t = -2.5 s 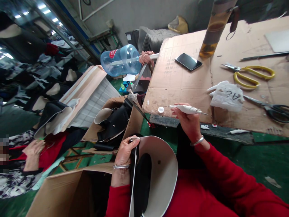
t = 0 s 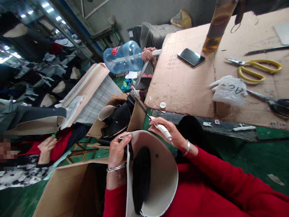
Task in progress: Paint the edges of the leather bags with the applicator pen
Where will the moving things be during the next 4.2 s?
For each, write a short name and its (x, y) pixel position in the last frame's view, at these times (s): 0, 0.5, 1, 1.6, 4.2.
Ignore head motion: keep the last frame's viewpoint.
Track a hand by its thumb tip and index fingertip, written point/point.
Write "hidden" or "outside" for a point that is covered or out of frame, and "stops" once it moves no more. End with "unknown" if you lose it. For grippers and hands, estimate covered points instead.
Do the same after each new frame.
white applicator pen: (163, 130) (181, 120) (165, 133) (161, 149) (150, 132)
black leather bag with beige lining: (150, 174) hidden hidden (136, 166) (144, 194)
right hand: (152, 131)/(151, 126) (170, 116)/(170, 111) (158, 136)/(155, 130) (167, 146)/(155, 143) (144, 142)/(143, 131)

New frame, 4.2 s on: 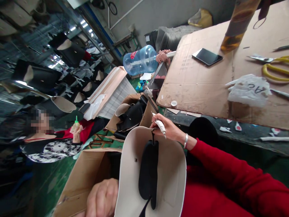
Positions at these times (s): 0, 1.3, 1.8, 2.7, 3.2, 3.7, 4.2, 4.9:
white applicator pen: (159, 125) (159, 121) (192, 107) (205, 93) (180, 113) (178, 114) (175, 111) (188, 108)
black leather bag with beige lining: (151, 174) (158, 160) (161, 154) (165, 153) (163, 156) (163, 157) (164, 157) (162, 155)
left hand: (91, 202)/(111, 188) (155, 128)/(154, 127) (159, 125)/(158, 126) (165, 126)/(164, 128) (165, 129)/(164, 129) (165, 128)/(165, 129) (165, 129)/(163, 131) (160, 125)/(158, 129)
right hand: (154, 133)/(154, 124) (151, 125)/(154, 120) (178, 105)/(177, 101) (191, 94)/(188, 98) (171, 116)/(171, 120) (170, 118)/(172, 123) (168, 114)/(170, 120) (179, 108)/(179, 105)

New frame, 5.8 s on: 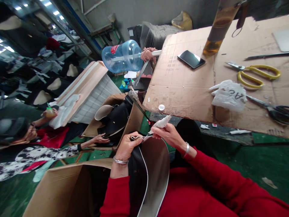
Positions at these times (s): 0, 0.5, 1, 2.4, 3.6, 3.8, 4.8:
white applicator pen: (160, 124) (158, 124) (159, 126) (157, 141) (157, 141) (157, 141) (176, 134)
black leather bag with beige lining: (149, 175) (150, 174) (151, 177) (149, 176) (148, 178) (148, 179) (141, 163)
left hand: (144, 138)/(143, 142) (144, 139)/(142, 144) (144, 140)/(143, 142) (140, 142)/(141, 144) (142, 146)/(143, 143) (137, 144)/(138, 142) (94, 160)/(92, 158)
right hand: (152, 130)/(153, 135) (150, 129)/(151, 134) (152, 129)/(151, 130) (146, 142)/(145, 139) (146, 141)/(145, 139) (147, 141)/(146, 137) (164, 130)/(162, 124)

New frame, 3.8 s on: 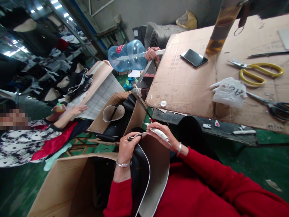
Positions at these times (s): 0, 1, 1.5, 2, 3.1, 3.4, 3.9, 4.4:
white applicator pen: (158, 133) (176, 126) (181, 127) (171, 128) (110, 162) stops
black leather bag with beige lining: (149, 172) (143, 157) (118, 129) (121, 118) stops
left hand: (140, 136)/(140, 134) (101, 148)/(98, 147) (63, 138)/(61, 139) unknown
right hand: (148, 133)/(148, 130) (164, 122)/(163, 117) (166, 122)/(165, 117) (156, 125)/(157, 120) (107, 162)/(105, 157) (106, 162)/(105, 158) (108, 161)/(106, 158) (109, 160)/(106, 157)

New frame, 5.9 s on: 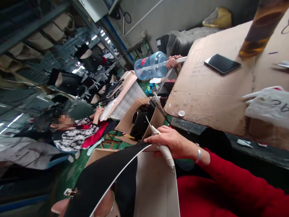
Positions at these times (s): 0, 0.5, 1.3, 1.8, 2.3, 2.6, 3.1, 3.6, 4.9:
white applicator pen: (163, 146) (176, 143) (169, 146) (168, 139) (168, 135) (170, 135) (210, 113) (201, 114) (192, 123)
black leather bag with beige lining: (126, 184) (151, 182) (160, 180) (161, 175) (163, 174) (164, 174) (168, 164) (173, 163) (173, 170)
right hand: (153, 156)/(148, 143) (162, 145)/(161, 138) (160, 144)/(160, 143) (159, 140)/(160, 137) (160, 138)/(161, 131) (163, 135)/(163, 131) (193, 111)/(194, 110) (189, 113)/(191, 113) (181, 126)/(183, 131)

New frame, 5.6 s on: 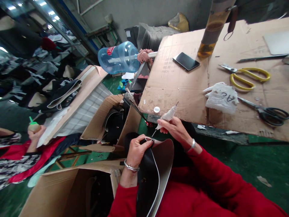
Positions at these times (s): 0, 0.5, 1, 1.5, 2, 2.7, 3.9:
white applicator pen: (166, 118) (177, 114) (179, 111) (172, 117) (162, 123) (158, 125) (158, 165)
black leather bag with beige lining: (154, 175) (152, 175) (151, 174) (151, 175) (151, 176) (153, 178) (144, 191)
left hand: (153, 141)/(153, 145) (153, 143)/(151, 147) (147, 141)/(146, 142) (147, 141)/(145, 144) (147, 142)/(146, 145) (150, 145)/(148, 148) (142, 167)/(144, 164)
right hand: (158, 121)/(160, 128) (166, 114)/(166, 112) (167, 112)/(167, 110) (164, 118)/(163, 125) (153, 130)/(157, 135) (151, 128)/(154, 132) (149, 164)/(146, 165)

